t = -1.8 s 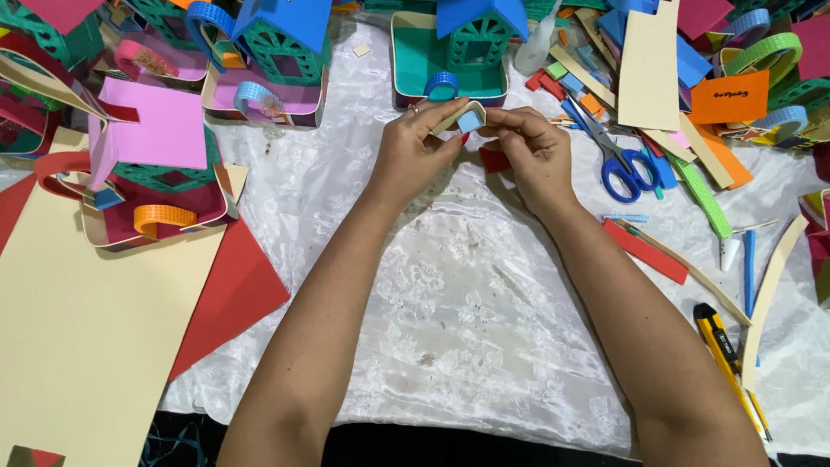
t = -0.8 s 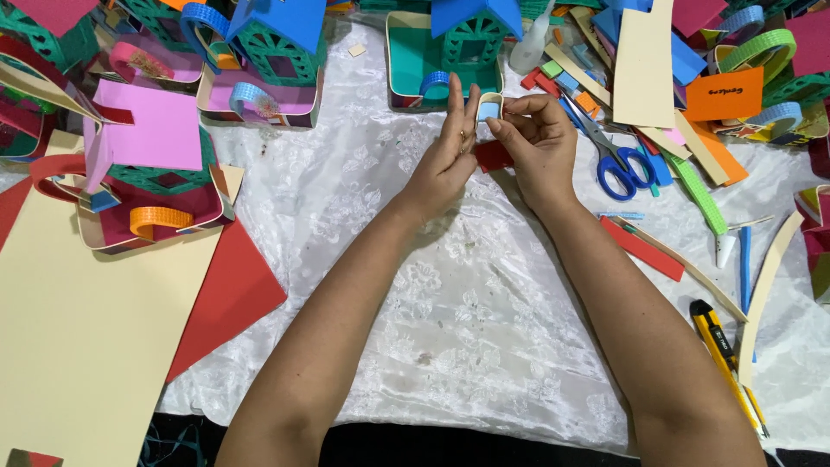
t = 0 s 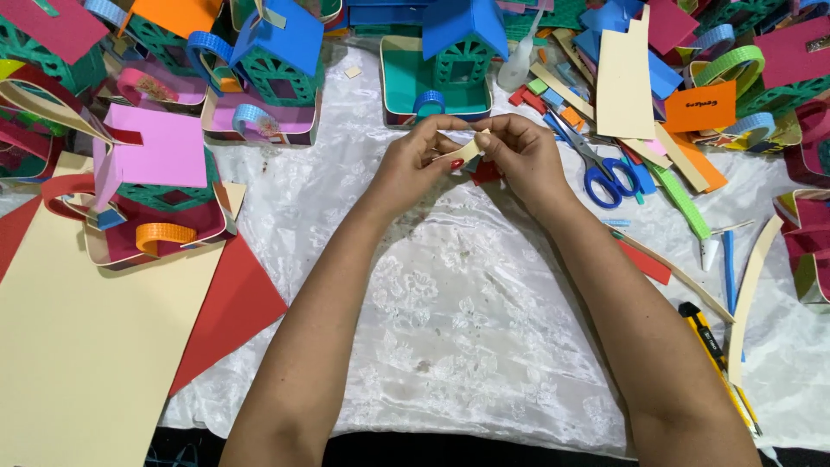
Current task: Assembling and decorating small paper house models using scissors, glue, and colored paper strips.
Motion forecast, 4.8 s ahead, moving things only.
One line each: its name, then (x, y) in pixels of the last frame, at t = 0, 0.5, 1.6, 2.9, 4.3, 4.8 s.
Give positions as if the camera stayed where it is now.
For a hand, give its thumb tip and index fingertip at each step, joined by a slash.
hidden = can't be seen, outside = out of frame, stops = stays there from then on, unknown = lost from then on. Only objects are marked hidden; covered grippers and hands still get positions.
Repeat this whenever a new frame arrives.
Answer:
small light blue paper square: (472, 165) (469, 161) (431, 130) (435, 142) stops
short beige paper strip: (462, 153) (435, 151) (446, 156) stops
translucent glue bottle: (515, 67) (515, 67) (524, 70) (560, 101) (543, 109) (544, 108)
left hand: (457, 164)/(467, 122) (433, 157)/(439, 140) (424, 142)/(433, 124) (428, 156)/(433, 141) (437, 155)/(433, 146) (437, 154)/(434, 146)
right hand: (476, 134)/(473, 124) (480, 147)/(483, 133) (505, 71)/(514, 65) (554, 102)/(559, 90) (529, 115)/(544, 97) (530, 114)/(545, 97)

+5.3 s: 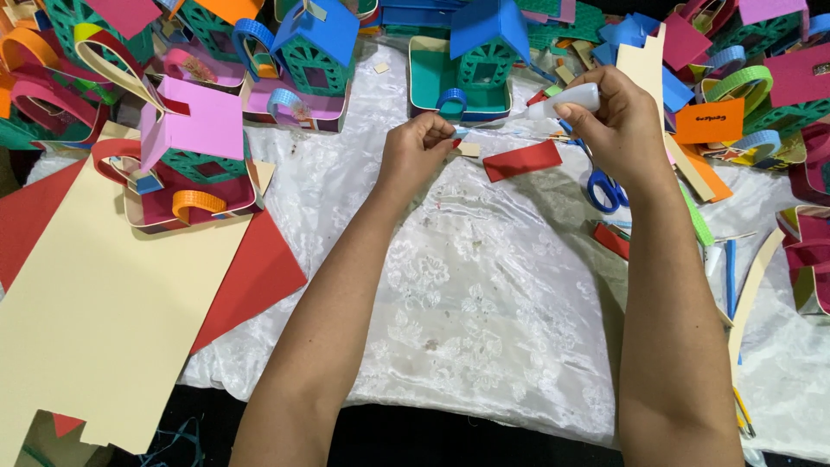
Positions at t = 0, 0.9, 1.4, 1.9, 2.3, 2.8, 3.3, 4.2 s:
translucent glue bottle: (571, 102) (573, 102) (565, 103) (608, 87) (615, 65) (536, 51) (531, 72) (527, 74)
right hand: (554, 108)/(570, 93) (558, 106)/(574, 94) (551, 107)/(565, 95) (613, 81)/(618, 76) (616, 61)/(606, 63) (514, 57)/(532, 48) (519, 81)/(541, 57) (487, 135)/(482, 137)

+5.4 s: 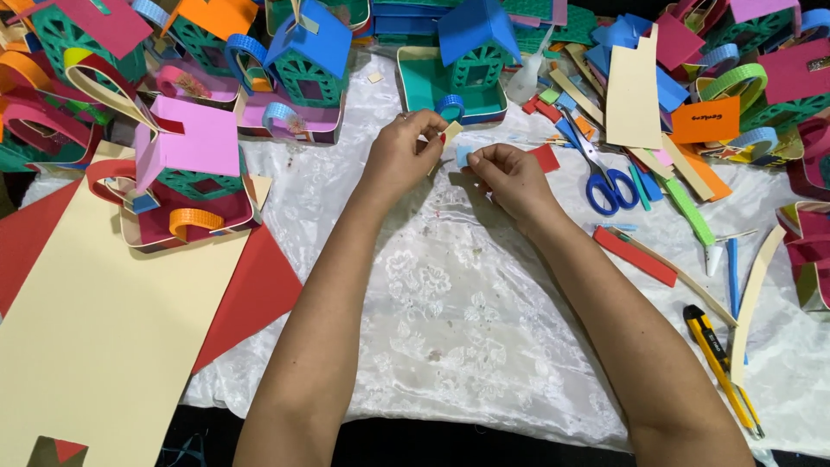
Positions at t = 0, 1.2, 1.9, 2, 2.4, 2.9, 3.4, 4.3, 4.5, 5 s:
left hand: (439, 143)/(448, 129) (444, 147)/(463, 129) (445, 149)/(465, 130) (445, 149)/(465, 130) (444, 151)/(466, 132) (445, 153)/(465, 134) (444, 151)/(466, 133) (448, 151)/(470, 135) (447, 153)/(467, 123) (445, 150)/(463, 119)
right hand: (469, 159)/(469, 163) (473, 154)/(472, 161) (474, 154)/(472, 161) (474, 154)/(472, 161) (474, 153)/(471, 159) (475, 152)/(473, 160) (476, 153)/(473, 160) (478, 152)/(475, 158) (479, 149)/(476, 158) (464, 164)/(472, 133)

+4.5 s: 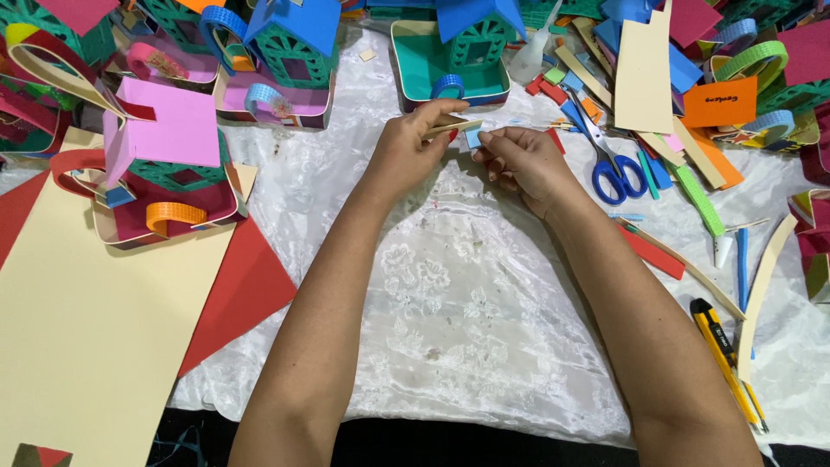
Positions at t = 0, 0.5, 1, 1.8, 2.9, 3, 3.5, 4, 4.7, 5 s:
small light blue paper square: (473, 137) (470, 136) (481, 129) (471, 151) (462, 150) stops
left hand: (446, 139)/(468, 107) (443, 136)/(464, 102) (461, 142)/(474, 91) (452, 149)/(464, 122) (440, 161)/(465, 125) (439, 160)/(464, 125) (437, 150)/(460, 123) (442, 158)/(461, 130) (443, 152)/(459, 126) (443, 141)/(450, 124)
right hand: (481, 136)/(476, 145) (464, 151)/(473, 117) (468, 141)/(489, 123) (461, 163)/(482, 123) (466, 155)/(471, 131) (466, 155)/(470, 132) (464, 151)/(470, 130) (466, 149)/(472, 128) (471, 148)/(473, 121) (457, 158)/(463, 130)

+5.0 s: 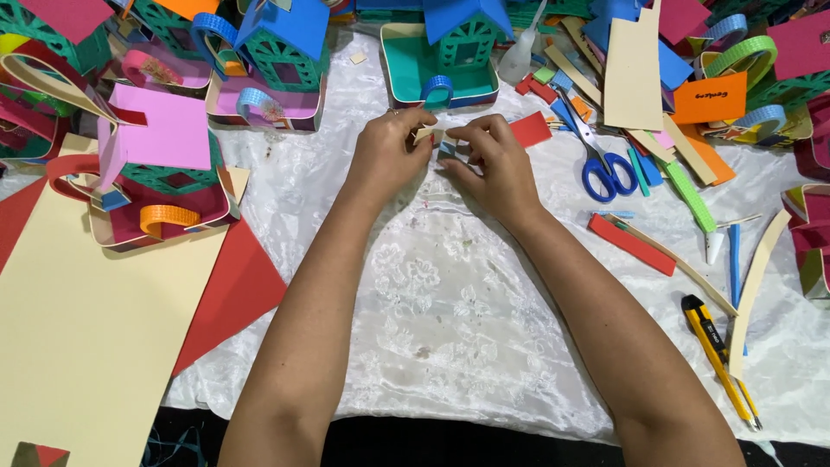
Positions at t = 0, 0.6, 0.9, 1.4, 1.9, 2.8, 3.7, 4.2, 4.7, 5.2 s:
small light blue paper square: (447, 149) (457, 132) (455, 130) (453, 133) (435, 137) (431, 125) (433, 142) stops
short beige paper strip: (433, 132) (459, 108) (463, 104) (452, 107) (439, 111) (439, 112) (422, 118) stops
translucent glue bottle: (516, 60) (516, 60) (516, 60) (516, 60) (519, 58) (476, 129) (535, 112) (519, 119) stops
left hand: (431, 141)/(437, 124) (445, 151)/(451, 108) (449, 150)/(454, 103) (441, 134)/(441, 101) (434, 126)/(430, 108) (432, 132)/(432, 110) (420, 131)/(424, 110) (421, 136)/(426, 113) stops
right hand: (445, 158)/(450, 130) (458, 135)/(459, 128) (458, 134)/(460, 125) (456, 136)/(453, 124) (501, 83)/(515, 71) (471, 120)/(465, 105) (534, 123)/(519, 104) (525, 129)/(511, 112) (539, 121)/(511, 104) (546, 114)/(515, 108)

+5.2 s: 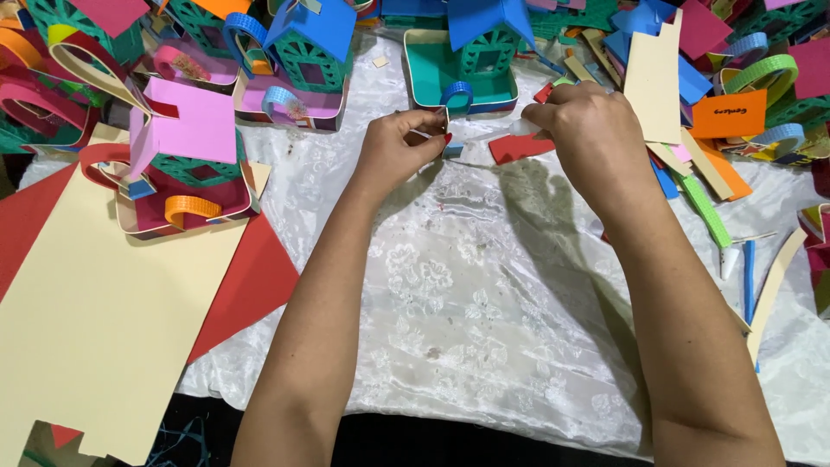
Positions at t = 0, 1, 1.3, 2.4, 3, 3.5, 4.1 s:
translucent glue bottle: (536, 125) (536, 127) (536, 127) (547, 131) (548, 131) (536, 129) (577, 113)
right hand: (565, 125)/(534, 118) (561, 127)/(536, 127) (552, 126)/(536, 125) (557, 134)/(544, 125) (561, 143)/(544, 127) (539, 145)/(526, 129) (567, 127)/(561, 99)

